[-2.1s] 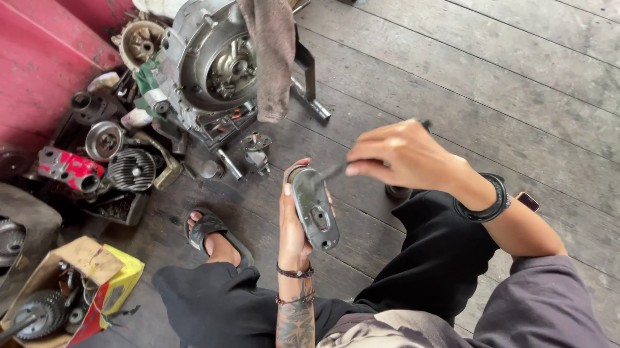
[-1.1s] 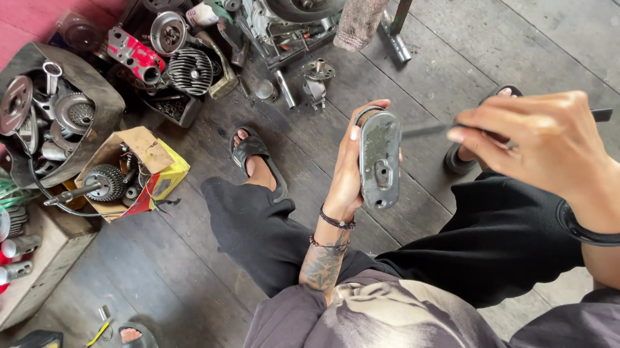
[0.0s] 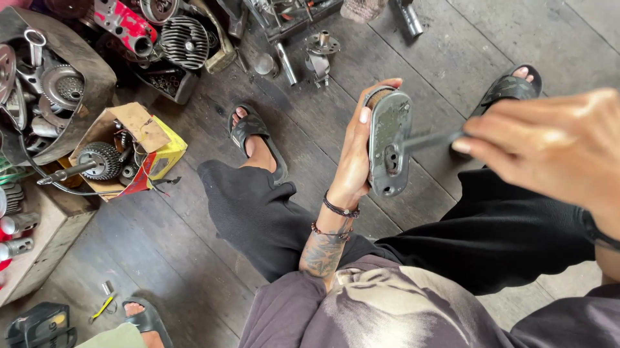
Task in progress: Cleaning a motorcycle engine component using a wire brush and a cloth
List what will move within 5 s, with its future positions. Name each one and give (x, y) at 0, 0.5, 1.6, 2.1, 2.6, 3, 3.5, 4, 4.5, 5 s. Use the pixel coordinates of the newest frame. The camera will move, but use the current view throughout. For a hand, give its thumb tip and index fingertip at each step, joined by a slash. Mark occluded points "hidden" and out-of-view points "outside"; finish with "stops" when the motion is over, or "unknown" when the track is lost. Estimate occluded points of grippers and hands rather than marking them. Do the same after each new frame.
oval metal air filter: (389, 143) (390, 144) (342, 123) (347, 125) (347, 123) (347, 125) (370, 137) (376, 141) (361, 128) (344, 120)
black wire brush: (494, 133) (490, 147) (383, 117) stops
gray-brown cloth: (363, 10) (363, 10) (363, 10) (395, 33) (458, 79) (319, 144) (338, 123) (349, 120) (345, 135) (359, 145)
left hand: (367, 107)/(397, 90) (367, 109)/(399, 88) (314, 95)/(341, 72) (320, 94)/(348, 72) (318, 92)/(347, 68) (319, 94)/(347, 72) (347, 97)/(375, 89) (355, 100)/(379, 86) (334, 95)/(359, 79) (313, 99)/(334, 78)
right hand: (452, 141)/(469, 130) (447, 156)/(462, 145) (410, 113)/(417, 110) unknown

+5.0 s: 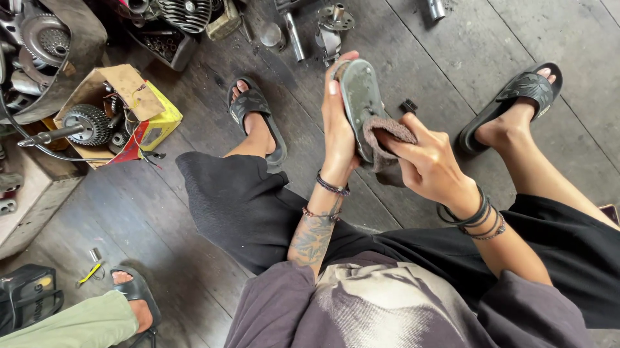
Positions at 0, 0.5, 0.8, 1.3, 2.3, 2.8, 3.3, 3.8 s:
oval metal air filter: (360, 106) (362, 102) (363, 106) (359, 93) (392, 95) (389, 102) (385, 108) (394, 103)
gray-brown cloth: (387, 143) (405, 132) (391, 152) (389, 142) (379, 145) (394, 189) (393, 105) (387, 125)
left hand: (329, 80)/(354, 57) (335, 86)/(351, 55) (333, 83)/(352, 57) (328, 67)/(355, 44) (382, 90)/(391, 61) (358, 71)/(381, 52) (359, 77)/(379, 57) (390, 87)/(391, 57)
right hand: (405, 146)/(380, 139) (414, 135)/(385, 122) (413, 136)/(388, 124) (404, 151)/(380, 153) (394, 132)/(388, 120) (424, 128)/(413, 122) (409, 112)/(403, 113) (420, 75)/(421, 77)

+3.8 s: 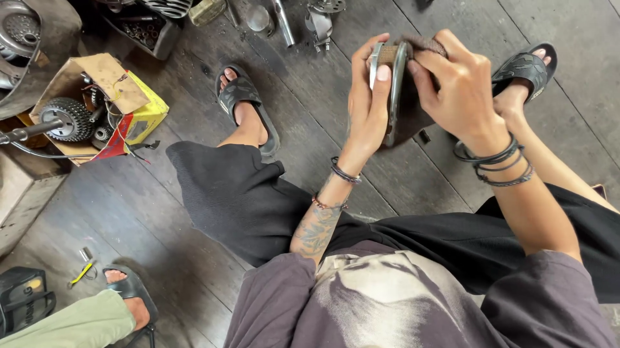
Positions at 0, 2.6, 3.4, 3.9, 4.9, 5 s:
oval metal air filter: (390, 87) (348, 77) (384, 91) (404, 95) (411, 99) (413, 99)
black wire brush: (423, 135) (423, 135) (437, 68) (542, 52) (533, 48) (538, 35)
left hand: (386, 70)/(386, 38) (320, 54)/(363, 34) (347, 68)/(372, 12) (376, 71)/(399, 18) (389, 73)/(414, 23) (389, 73)/(414, 25)
right hand: (416, 57)/(417, 60) outside (446, 77)/(443, 69) (530, 30)/(590, 44) (483, 43)/(565, 39) (469, 48)/(559, 45)

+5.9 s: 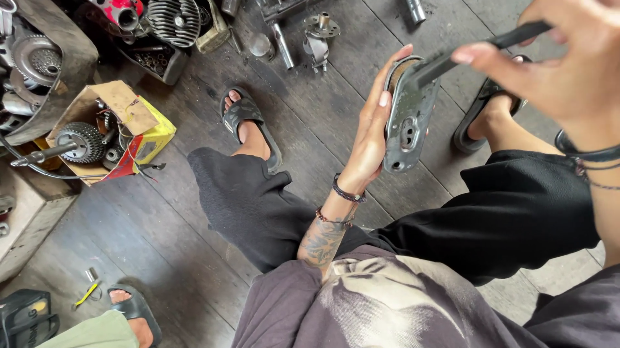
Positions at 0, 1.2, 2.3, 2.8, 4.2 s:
oval metal air filter: (409, 115) (391, 112) (382, 100) (384, 100) (391, 107)
black wire brush: (489, 46) (502, 53) (426, 116) (423, 106) (434, 108)
left hand: (386, 94)/(405, 52) (372, 85)/(392, 46) (350, 87)/(356, 47) (352, 84)/(361, 44) (363, 86)/(375, 46)
right hand: (447, 60)/(515, 55) (444, 61)/(522, 53) (424, 125)/(429, 142) (421, 115)/(421, 132) (434, 123)/(432, 139)

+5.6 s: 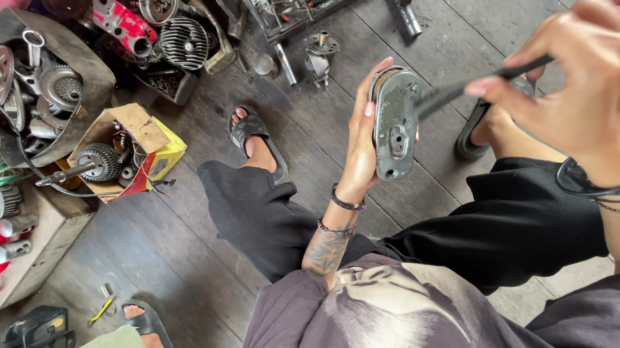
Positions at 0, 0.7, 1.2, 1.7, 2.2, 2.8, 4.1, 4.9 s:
oval metal air filter: (396, 124) (400, 123) (401, 125) (400, 124) (401, 124) (401, 127) (400, 124) (410, 125)
black wire brush: (496, 77) (492, 85) (491, 111) (484, 108) (491, 94) (471, 109) (494, 98) (498, 103)
left hand: (373, 101)/(388, 63) (379, 102)/(394, 65) (379, 105)/(393, 68) (378, 104)/(392, 67) (382, 105)/(395, 69) (378, 106)/(391, 67) (375, 109)/(390, 70) (387, 111)/(401, 73)
right hand: (464, 80)/(521, 64) (462, 96)/(519, 78) (456, 118)/(509, 98) (450, 115)/(508, 102) (454, 113)/(506, 96) (428, 130)/(466, 104) (458, 113)/(511, 95) (457, 122)/(514, 102)

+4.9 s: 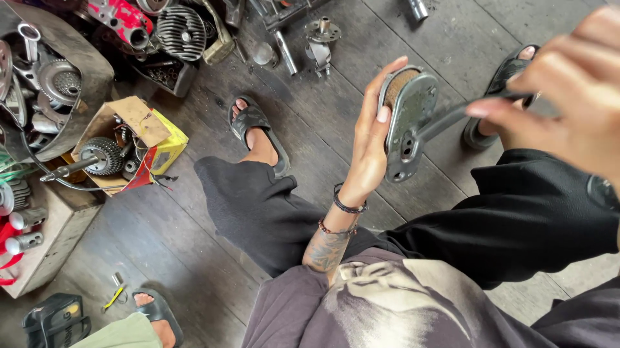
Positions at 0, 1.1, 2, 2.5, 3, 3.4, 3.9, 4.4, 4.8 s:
oval metal air filter: (408, 123) (406, 127) (408, 131) (408, 133) (391, 114) (373, 105) (379, 112) (373, 114) (372, 114)
black wire brush: (504, 98) (508, 94) (511, 95) (510, 86) (600, 32) (463, 82) (421, 129) (416, 154) (415, 129)
left hand: (384, 108)/(399, 66) (382, 107)/(401, 67) (387, 113)/(403, 69) (385, 112)/(401, 66) (362, 109)/(368, 52) (345, 96)/(337, 50) (350, 104)/(352, 63) (347, 100)/(351, 63) (342, 103)/(349, 63)
right hand: (459, 118)/(521, 96) (470, 122)/(517, 91) (475, 114)/(528, 84) (488, 107)/(526, 89) (611, 15)/(560, 20) (468, 85)/(464, 100) (423, 137)/(430, 142) (413, 159)/(422, 163) (415, 133)/(419, 143)

